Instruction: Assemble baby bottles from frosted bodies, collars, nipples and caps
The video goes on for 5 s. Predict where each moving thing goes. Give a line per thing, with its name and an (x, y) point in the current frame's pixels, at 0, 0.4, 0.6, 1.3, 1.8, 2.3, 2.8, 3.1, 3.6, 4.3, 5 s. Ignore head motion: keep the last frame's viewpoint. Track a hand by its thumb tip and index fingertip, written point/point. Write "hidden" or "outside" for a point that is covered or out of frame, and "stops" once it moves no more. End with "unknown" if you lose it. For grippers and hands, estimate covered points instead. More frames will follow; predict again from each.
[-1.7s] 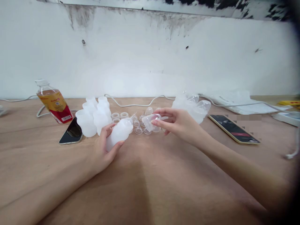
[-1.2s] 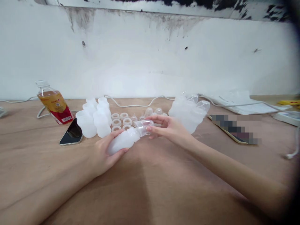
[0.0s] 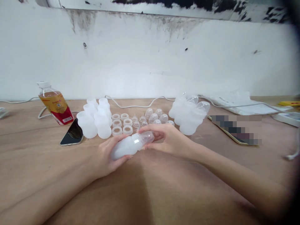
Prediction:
frosted baby bottle with collar and nipple: (127, 146) (200, 111) (211, 126) (201, 130) stops
clear dome cap: (146, 138) (218, 87) (224, 103) (213, 110) (216, 116) stops
translucent screw collar: (127, 130) (127, 130) (127, 130) (127, 130) (127, 130) (127, 130) (127, 130) (127, 130) (127, 130) (128, 130) (124, 146)
clear silicone nipple: (139, 131) (139, 131) (139, 131) (139, 131) (139, 131) (139, 131) (139, 131) (139, 131) (139, 131) (139, 132) (133, 143)
left hand: (129, 155)/(128, 137) (128, 152)/(129, 134) (127, 151)/(130, 134) (127, 150)/(130, 136) (127, 150)/(130, 136) (129, 161)/(135, 139) (129, 170)/(133, 145) (128, 171)/(133, 145) (128, 171)/(134, 145) (131, 151)/(132, 134) (128, 149)/(131, 137)
right hand: (144, 148)/(137, 134) (203, 94)/(207, 87) (208, 107)/(220, 103) (200, 116)/(210, 113) (202, 118)/(216, 118) (165, 131)/(168, 115) (135, 172)/(132, 147) (135, 172)/(132, 147) (136, 172)/(131, 147) (141, 140)/(137, 131) (139, 149)/(132, 143)

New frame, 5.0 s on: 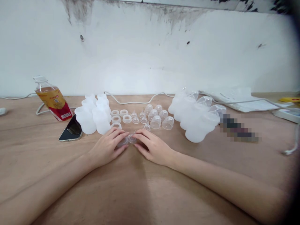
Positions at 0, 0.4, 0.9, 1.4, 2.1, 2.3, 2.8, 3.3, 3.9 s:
translucent screw collar: (123, 141) (121, 135) (124, 136) (126, 136) (134, 139) (135, 141) (134, 144) (134, 145) (136, 147)
left hand: (127, 144)/(130, 133) (125, 140)/(125, 130) (125, 142)/(125, 131) (127, 141)/(128, 131) (135, 145)/(137, 132) (133, 142)/(134, 134) (130, 146)/(130, 143) (128, 146)/(130, 145) (129, 146)/(131, 148)
right hand: (138, 144)/(131, 138) (137, 145)/(130, 136) (138, 141)/(135, 138) (140, 139)/(133, 134) (136, 135)/(133, 130) (137, 139)/(135, 134) (139, 145)/(133, 141) (140, 148)/(133, 141) (141, 146)/(134, 144)

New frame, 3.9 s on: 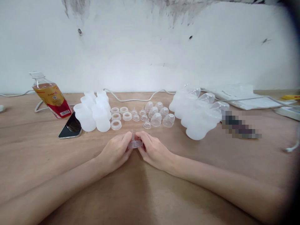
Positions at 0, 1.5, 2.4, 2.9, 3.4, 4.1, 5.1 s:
left hand: (129, 144)/(131, 146) (132, 147)/(135, 145) (131, 143)/(136, 142) (131, 142)/(135, 141) (131, 143)/(131, 139) (128, 142)/(130, 141) (128, 141)/(131, 142)

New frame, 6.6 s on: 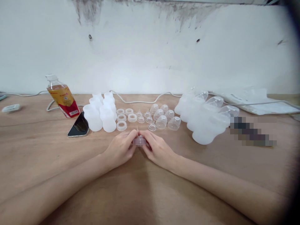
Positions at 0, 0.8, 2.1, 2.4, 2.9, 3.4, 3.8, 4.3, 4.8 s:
translucent screw collar: (140, 142) (139, 133) (141, 139) (146, 129) (147, 131) (146, 133) (145, 135) (144, 139) (144, 140)
clear silicone nipple: (140, 138) (144, 131) (148, 140) (153, 129) (154, 129) (153, 132) (153, 135) (151, 140) (151, 140)
frosted baby bottle body: (108, 119) (108, 119) (125, 132) (126, 131) (130, 136) (130, 137) (128, 136) (129, 140) (128, 141)
left hand: (133, 142)/(137, 141) (115, 115)/(109, 102) (133, 139)/(125, 126) (133, 141)/(125, 126) (134, 143)/(133, 132) (134, 145)/(134, 135) (131, 142)/(132, 125) (134, 148)/(135, 131) (133, 148)/(135, 134)
right hand: (145, 144)/(137, 136) (142, 139)/(140, 126) (140, 147)/(146, 138) (145, 135)/(148, 122) (147, 142)/(145, 124) (147, 144)/(143, 126) (144, 144)/(143, 129) (142, 148)/(141, 134) (142, 149)/(141, 135)

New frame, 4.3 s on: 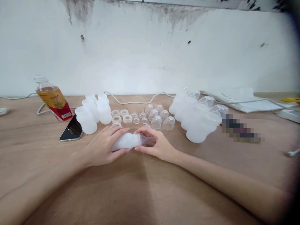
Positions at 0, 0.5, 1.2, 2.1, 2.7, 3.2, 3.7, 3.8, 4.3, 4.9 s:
translucent screw collar: (138, 141) (138, 141) (137, 141) (139, 139) (137, 136) (137, 137) (139, 140) (139, 140) (138, 137) (128, 123)
clear silicone nipple: (145, 141) (145, 141) (144, 140) (145, 138) (143, 135) (144, 136) (145, 136) (145, 137) (145, 135) (133, 117)
frosted baby bottle body: (124, 142) (123, 143) (123, 143) (125, 143) (125, 143) (123, 142) (126, 144) (126, 144) (126, 144) (119, 133)
left hand: (128, 149)/(129, 132) (127, 150)/(130, 136) (129, 151)/(129, 135) (129, 151)/(128, 136) (129, 148)/(125, 139) (132, 150)/(132, 135) (134, 153)/(134, 135) (134, 153)/(133, 134) (134, 152)/(131, 134) (124, 137)/(121, 127)
right hand: (137, 149)/(135, 135) (137, 150)/(135, 136) (137, 151)/(135, 136) (137, 150)/(134, 130) (135, 145)/(137, 131) (135, 146)/(134, 131) (142, 138)/(134, 132) (142, 137)/(134, 132) (137, 143)/(134, 132) (164, 121)/(164, 114)

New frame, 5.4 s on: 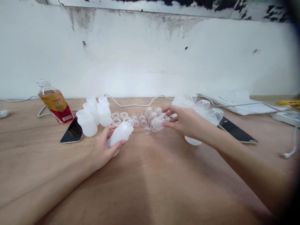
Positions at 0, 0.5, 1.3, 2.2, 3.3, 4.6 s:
translucent screw collar: (128, 126) (128, 126) (134, 131) (132, 135) (135, 136) hidden
clear silicone nipple: (133, 121) (132, 121) (141, 127) (139, 130) (141, 132) hidden
frosted baby bottle body: (119, 136) (119, 137) (123, 140) (123, 143) (124, 144) (171, 110)
clear dome cap: (158, 122) (145, 120) (142, 127) (140, 130) (143, 132) (179, 96)
left hand: (124, 139)/(119, 129) (123, 139)/(119, 129) (128, 144)/(124, 133) (130, 146)/(125, 135) (132, 150)/(127, 136) (130, 153)/(135, 143)
right hand: (163, 124)/(162, 116) (150, 123)/(147, 114) (145, 134)/(141, 118) (145, 136)/(138, 120) (143, 142)/(137, 125) (173, 99)/(177, 96)

